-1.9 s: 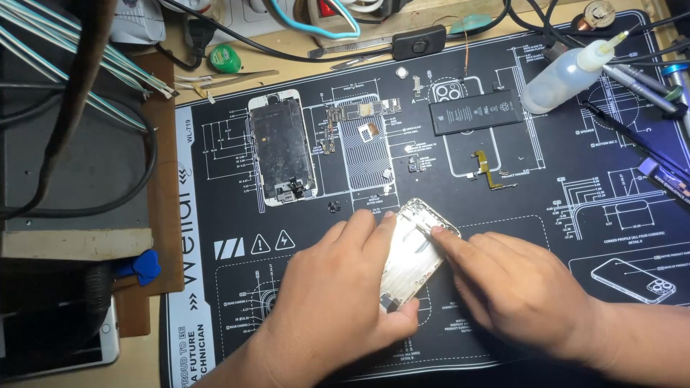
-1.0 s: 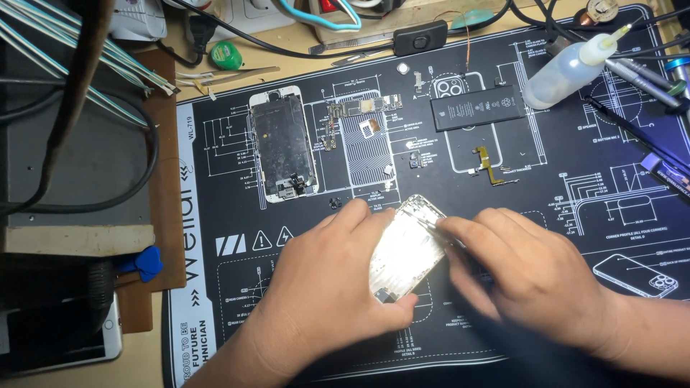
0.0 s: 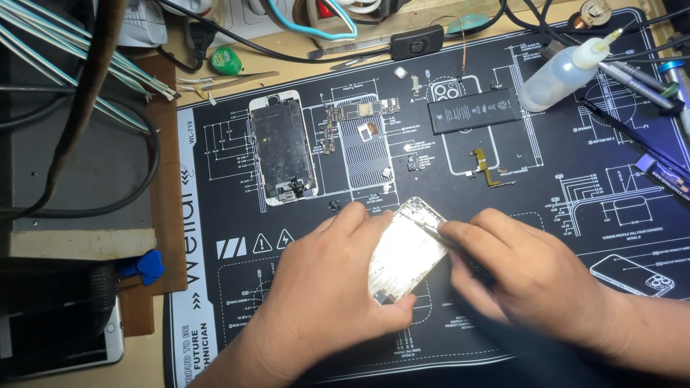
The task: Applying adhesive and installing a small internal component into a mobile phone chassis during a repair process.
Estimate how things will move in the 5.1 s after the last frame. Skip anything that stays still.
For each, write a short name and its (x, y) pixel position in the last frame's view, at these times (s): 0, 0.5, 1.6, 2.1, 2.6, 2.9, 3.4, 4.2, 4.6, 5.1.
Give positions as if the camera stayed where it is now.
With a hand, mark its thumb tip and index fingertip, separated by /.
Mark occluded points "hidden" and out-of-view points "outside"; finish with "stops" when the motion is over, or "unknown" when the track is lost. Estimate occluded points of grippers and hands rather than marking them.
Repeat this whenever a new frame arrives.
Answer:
silver precision screwdriver with red cap: (464, 248) (494, 203) (542, 148) hidden hidden hidden (535, 151) (532, 152) stops
right hand: (455, 250)/(445, 228) (504, 217)/(487, 188) (570, 188)/(543, 133) (554, 193)/(536, 128) (551, 205)/(537, 134) (551, 207)/(537, 127) (551, 206)/(543, 122) (555, 205)/(539, 133) (553, 203)/(529, 131) (552, 202)/(534, 132)

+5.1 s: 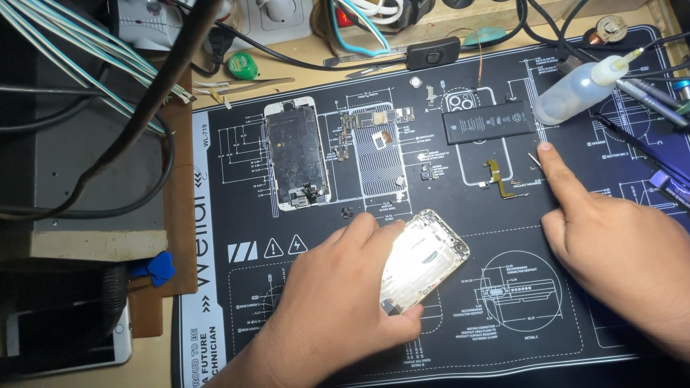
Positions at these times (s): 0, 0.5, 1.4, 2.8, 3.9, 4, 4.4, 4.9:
silver precision screwdriver with red cap: (541, 167) (484, 230) (447, 272) (444, 279) (448, 278) stops
left hand: (418, 315)/(404, 225) (425, 314)/(407, 239) (428, 314)/(394, 247) (431, 315)/(393, 259) (430, 318)/(393, 262) (431, 317)/(392, 264) (430, 319)/(394, 260) (429, 316)/(395, 255)
right hand: (563, 216)/(546, 146) (501, 251)/(487, 224) (462, 291)/(442, 257) (457, 295)/(439, 261) (448, 289)/(440, 259) (469, 287)/(437, 264) (461, 286)/(439, 266) (455, 282)/(441, 256)

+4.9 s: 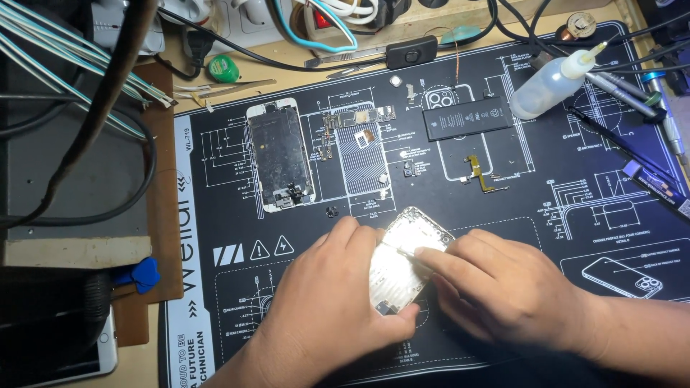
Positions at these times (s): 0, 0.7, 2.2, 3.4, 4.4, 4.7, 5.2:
silver precision screwdriver with red cap: (433, 272) (437, 265) hidden (509, 196) (521, 209) stops
left hand: (414, 311)/(380, 252) (411, 312)/(380, 245) (408, 311)/(375, 250) (392, 310)/(381, 232) (369, 250)/(374, 246) (371, 255)/(380, 250) (373, 254)/(379, 251)
right hand: (438, 276)/(422, 250) (451, 282)/(430, 253) (548, 187)/(512, 139) (517, 206)/(490, 177) (521, 221)/(511, 199) (525, 213)/(510, 195) (525, 212)/(509, 194)

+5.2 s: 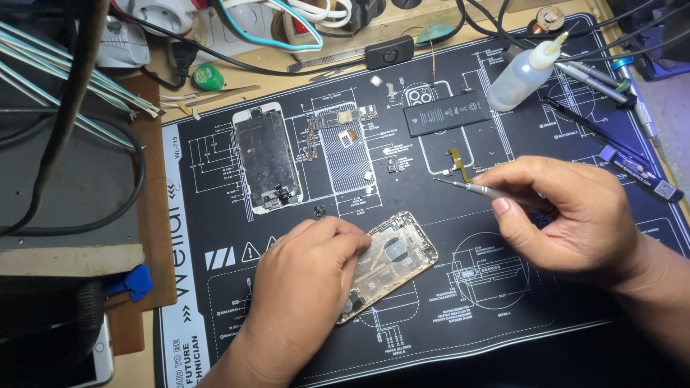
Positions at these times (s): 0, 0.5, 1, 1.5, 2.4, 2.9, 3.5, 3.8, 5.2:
silver precision screwdriver with red cap: (496, 194) (495, 208) (663, 87) (602, 104) (589, 118) (572, 134) stops
translucent squeeze bottle: (524, 77) (524, 77) (524, 77) (524, 77) (536, 73) (502, 174) (459, 213) stops
left hand: (360, 250)/(365, 247) (364, 250)/(361, 236) (411, 321)/(375, 226) (391, 300)/(376, 230) (381, 300)/(367, 241) (399, 312)/(371, 233) (394, 310)/(371, 231) (391, 307)/(371, 231) (395, 313)/(371, 232)
right hand: (501, 200)/(485, 183) (492, 208)/(476, 187) (667, 103)/(670, 81) (602, 112)/(608, 99) (524, 84)/(567, 54) (497, 188)/(491, 148) (460, 219)/(438, 196) (461, 215)/(434, 198) (459, 220)/(443, 189)

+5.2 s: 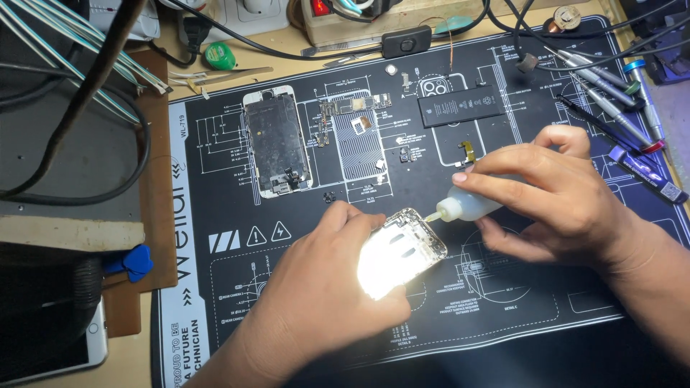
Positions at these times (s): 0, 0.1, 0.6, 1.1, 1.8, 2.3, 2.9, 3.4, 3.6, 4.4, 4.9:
silver phone chassis: (394, 258) (399, 256) (412, 252) stops
translucent squeeze bottle: (474, 202) (489, 196) (510, 188) (483, 198) (475, 207) (478, 205) (590, 78) (566, 55) stops
flat dark pry tool: (648, 175) (648, 175) (648, 175) (648, 175) (648, 175) (648, 175) hidden hidden hidden (636, 163) (578, 162)
left hand: (408, 300)/(382, 220) (408, 300)/(389, 221) (424, 300)/(399, 220) (423, 296)/(400, 220) (421, 295)/(398, 220) stops
right hand: (474, 210)/(460, 178) (482, 209)/(476, 170) (506, 198)/(492, 163) (488, 205)/(463, 177) (477, 215)/(449, 189) (479, 212)/(457, 185) (579, 94)/(635, 50) (557, 73)/(580, 33) (555, 84)/outside (625, 173)/(638, 162) (561, 159)/(560, 149)

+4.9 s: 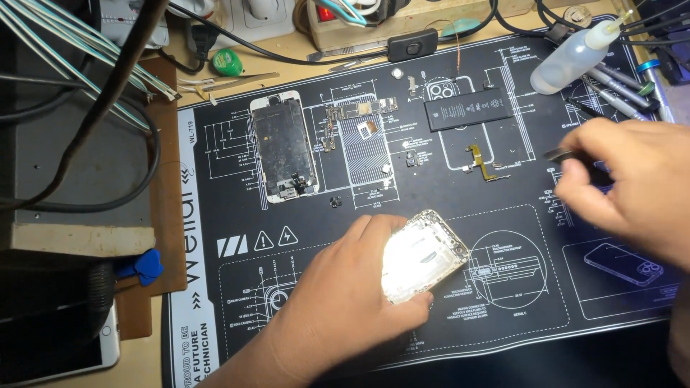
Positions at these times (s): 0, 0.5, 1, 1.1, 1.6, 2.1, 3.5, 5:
flat dark pry tool: (588, 167) (476, 229) (466, 231) (466, 230) (465, 231) stops
right hand: (570, 163)/(570, 152) (464, 246)/(457, 224) (464, 245)/(446, 229) (465, 246)/(446, 230) (464, 248)/(443, 227) (465, 247)/(442, 226) (468, 246)/(444, 226) (462, 247)/(441, 226)

